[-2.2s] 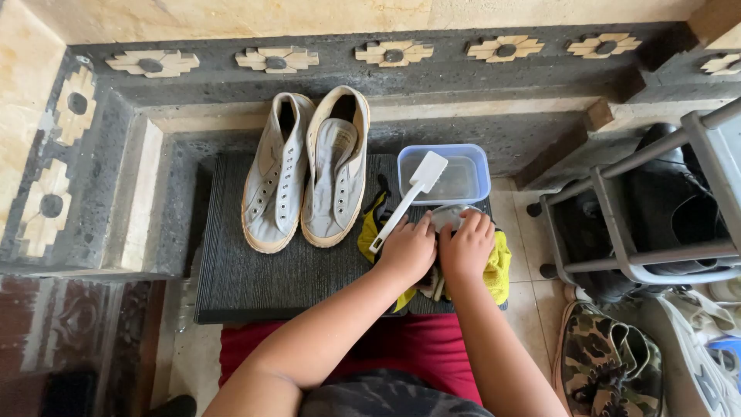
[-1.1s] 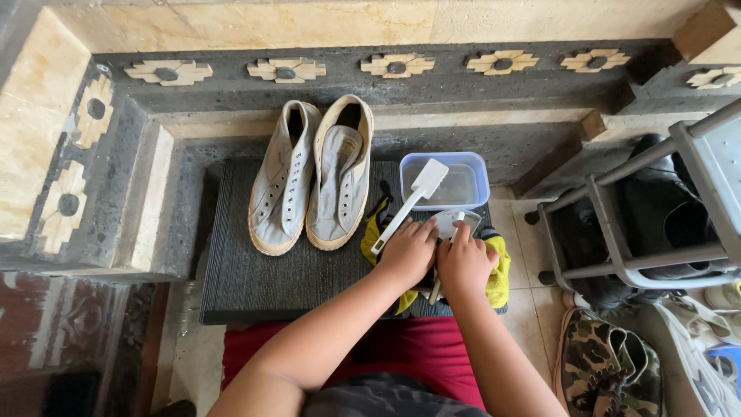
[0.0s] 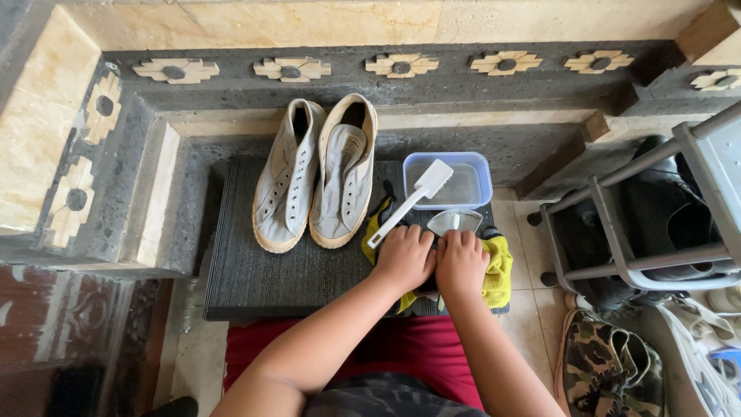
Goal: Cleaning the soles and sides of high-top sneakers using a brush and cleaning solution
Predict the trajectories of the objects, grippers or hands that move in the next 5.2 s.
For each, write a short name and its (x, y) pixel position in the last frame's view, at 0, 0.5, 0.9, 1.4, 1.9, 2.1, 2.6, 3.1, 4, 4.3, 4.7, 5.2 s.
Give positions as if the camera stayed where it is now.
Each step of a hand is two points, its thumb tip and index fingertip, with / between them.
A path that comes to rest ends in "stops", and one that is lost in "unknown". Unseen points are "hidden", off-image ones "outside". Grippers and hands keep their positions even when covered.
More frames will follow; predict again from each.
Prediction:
grey high-top sneaker: (344, 170) (344, 170) (344, 170) (344, 170) (344, 170) (344, 170) (344, 170) (331, 152) (337, 199) (337, 196) (356, 199) (355, 201)
pink brush with black bristles: hidden hidden hidden (410, 225) (313, 212) (326, 209) (353, 214) (369, 219) (340, 222) (333, 219) (305, 251) (281, 273)
left hand: (435, 255)/(425, 242) (432, 253)/(417, 241) (435, 243)/(419, 247) (406, 197)/(408, 213) (265, 206)/(272, 202) (305, 229)/(304, 220) (321, 223)/(314, 205) (339, 235)/(299, 201) (297, 249)/(283, 222) (292, 248)/(285, 219) (293, 239)/(298, 216) (276, 232)/(290, 209)
right hand: (439, 244)/(448, 241) (437, 242)/(446, 257) (441, 243)/(440, 244) (408, 233)/(400, 206) (314, 220)/(322, 195) (321, 222)/(340, 196) (344, 228)/(366, 206) (363, 235)/(382, 205) (335, 239)/(351, 210) (335, 229)/(338, 207) (303, 264)/(307, 241) (287, 293)/(287, 266)

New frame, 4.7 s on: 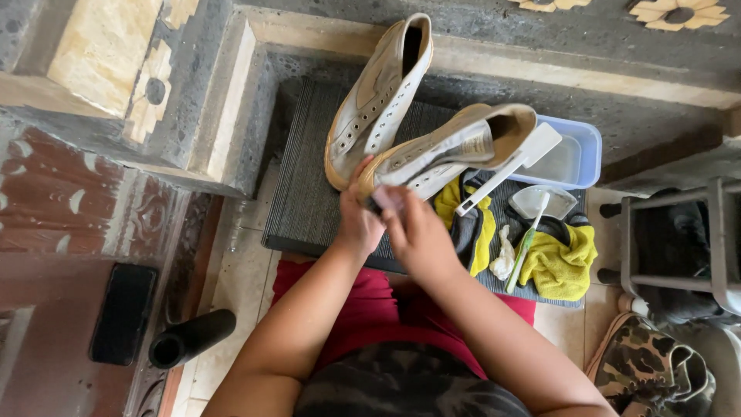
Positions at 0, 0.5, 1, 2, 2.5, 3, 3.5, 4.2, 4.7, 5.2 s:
grey high-top sneaker: (446, 153) (444, 155) (445, 153) (453, 145) (466, 129) (453, 153) (453, 148) (446, 147) (436, 145) (434, 146)
pink brush with black bristles: (384, 200) (353, 218) (355, 214) (485, 173) (483, 196) (477, 197) (446, 195) (418, 202) (423, 172) (420, 162)
left hand: (363, 183)/(372, 159) (347, 172)/(365, 149) (353, 178)/(365, 155) (423, 172)/(413, 167) (507, 144)/(471, 123) (473, 165)/(440, 111) (454, 153)/(439, 147) (447, 157)/(426, 147) (426, 121)/(419, 145) (424, 123)/(424, 151)
right hand: (381, 214)/(388, 189) (355, 240)/(361, 212) (354, 233)/(357, 211) (487, 187)/(498, 172) (499, 202)/(503, 186) (483, 206)/(488, 192) (430, 206)/(459, 186) (411, 220)/(434, 190) (429, 190)/(438, 157) (429, 180)/(436, 147)

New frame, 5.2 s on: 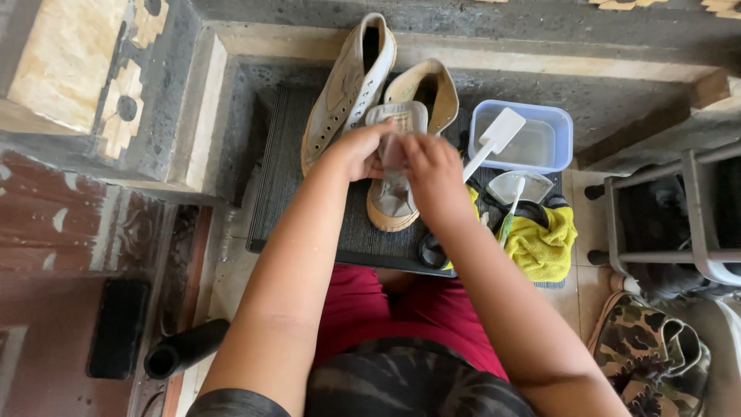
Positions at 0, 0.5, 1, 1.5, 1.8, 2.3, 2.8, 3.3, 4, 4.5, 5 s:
pink brush with black bristles: (394, 153) (402, 172) (389, 192) (389, 193) (369, 224) (378, 201) (392, 183) (391, 180) (380, 222) (391, 208) (395, 197)
left hand: (397, 115)/(400, 143) (395, 117)/(394, 144) (396, 116)/(399, 145) (395, 118)/(398, 146) (393, 118)/(398, 146) (397, 119)/(395, 145) (402, 119)/(394, 145) (399, 119)/(392, 146) (399, 118)/(386, 140) stops
right hand: (404, 170)/(407, 137) (410, 188)/(413, 160) (389, 207)/(390, 193) (390, 209)/(392, 200) (376, 242)/(374, 231) (381, 222)/(382, 211) (395, 200)/(395, 191) (391, 198)/(393, 190) (382, 235)/(379, 225) (393, 221)/(390, 212) (400, 213)/(397, 205)

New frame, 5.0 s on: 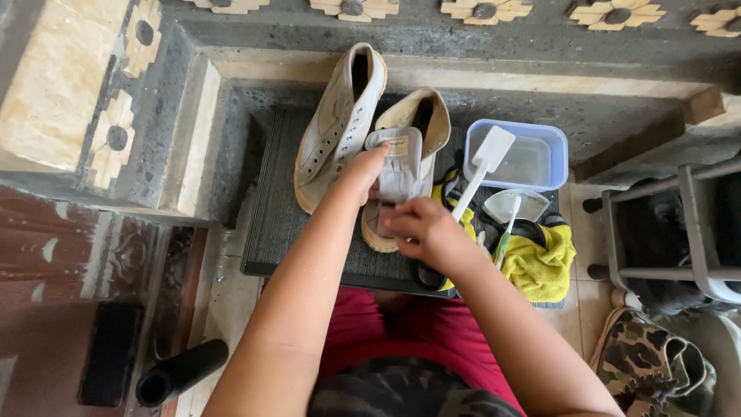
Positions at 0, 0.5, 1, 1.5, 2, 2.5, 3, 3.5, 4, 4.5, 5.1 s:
pink brush with black bristles: (388, 221) (385, 225) (388, 139) (389, 132) (397, 139) (417, 120) (417, 140) (380, 217) (375, 221) (385, 239) (365, 241)
left hand: (390, 143)/(379, 161) (396, 140)/(381, 160) (372, 125)/(397, 149) (391, 114)/(415, 125) (384, 122)/(411, 133) (382, 121)/(412, 127) (368, 134)/(388, 138) (386, 146)/(392, 151) (375, 145)/(381, 152) (384, 147)/(389, 152) (384, 145)/(387, 154)
right hand: (393, 237)/(390, 229) (385, 240)/(384, 230) (395, 152)/(390, 132) (402, 144)/(393, 120) (406, 152)/(395, 134) (422, 137)/(418, 110) (417, 157)/(426, 127) (381, 232)/(380, 208) (381, 235)/(373, 214) (381, 252)/(375, 230) (370, 254)/(358, 237)

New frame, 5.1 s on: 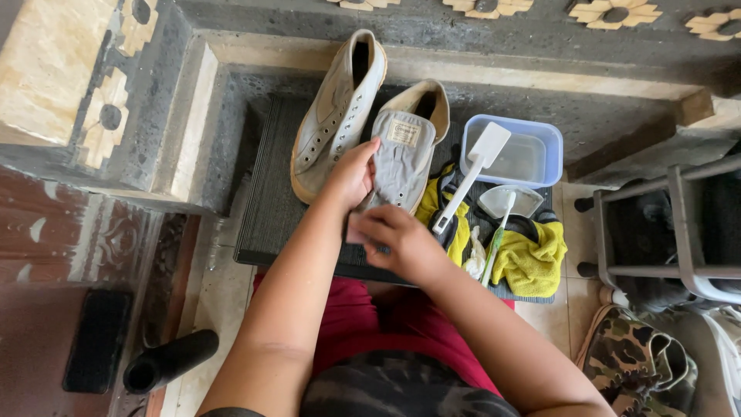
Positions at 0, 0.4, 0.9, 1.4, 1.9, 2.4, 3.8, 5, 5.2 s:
grey high-top sneaker: (405, 158) (406, 159) (405, 160) (410, 150) (405, 144) (408, 137) (325, 143) (379, 135) (372, 131)
pink brush with black bristles: (359, 229) (360, 228) (367, 222) (385, 233) (407, 236) (438, 204) (381, 195) (401, 132) (370, 202)
left hand: (380, 136)/(383, 146) (382, 138)/(384, 145) (382, 140)/(386, 147) (405, 157)/(407, 137) (414, 169)/(395, 160) (407, 146)/(394, 154) (240, 109)/(262, 89) (378, 115)/(369, 54) (343, 110)/(341, 47)
right hand: (364, 243)/(352, 225) (364, 239)/(353, 223) (384, 235)/(364, 216) (389, 244)/(382, 225) (413, 247)/(403, 230) (441, 224)/(450, 193) (378, 210)/(395, 174) (401, 157)/(415, 116) (369, 215)/(375, 188)

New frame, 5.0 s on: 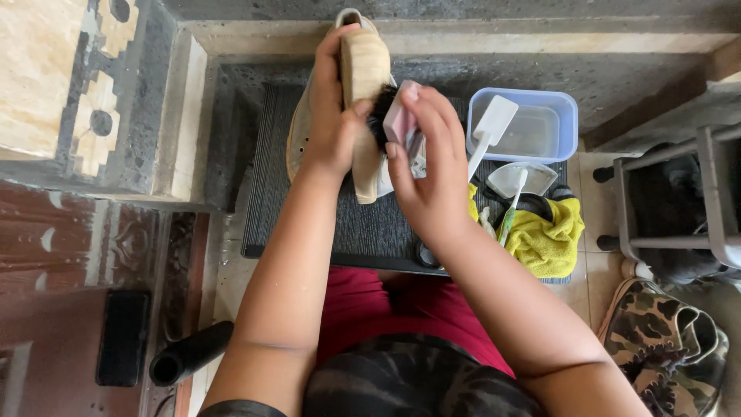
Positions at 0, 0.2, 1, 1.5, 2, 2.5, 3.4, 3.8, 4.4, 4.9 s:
grey high-top sneaker: (373, 122) (366, 117) (346, 122) (312, 150) (312, 155) (318, 158) (310, 146) (325, 147) (340, 143) (372, 158)
pink brush with black bristles: (396, 116) (373, 190) (409, 163) (409, 142) (415, 143) (413, 135) (399, 156) (448, 143) (445, 176) (408, 135)
left hand: (370, 100)/(356, 32) (332, 97)/(325, 27) (315, 100)/(266, 53) (271, 164)/(208, 125) (271, 180)/(205, 137) (299, 195)/(216, 145) (238, 166)/(204, 121) (246, 154)/(218, 96) (277, 66)/(275, 63) (378, 92)/(373, 73)
right hand: (398, 143)/(410, 98) (372, 204)/(377, 175) (403, 177)/(423, 146) (404, 154)/(426, 125) (413, 155)/(433, 126) (412, 147)/(435, 115) (397, 153)/(418, 127) (456, 133)/(461, 110) (446, 150)/(432, 150) (405, 150)/(418, 110)

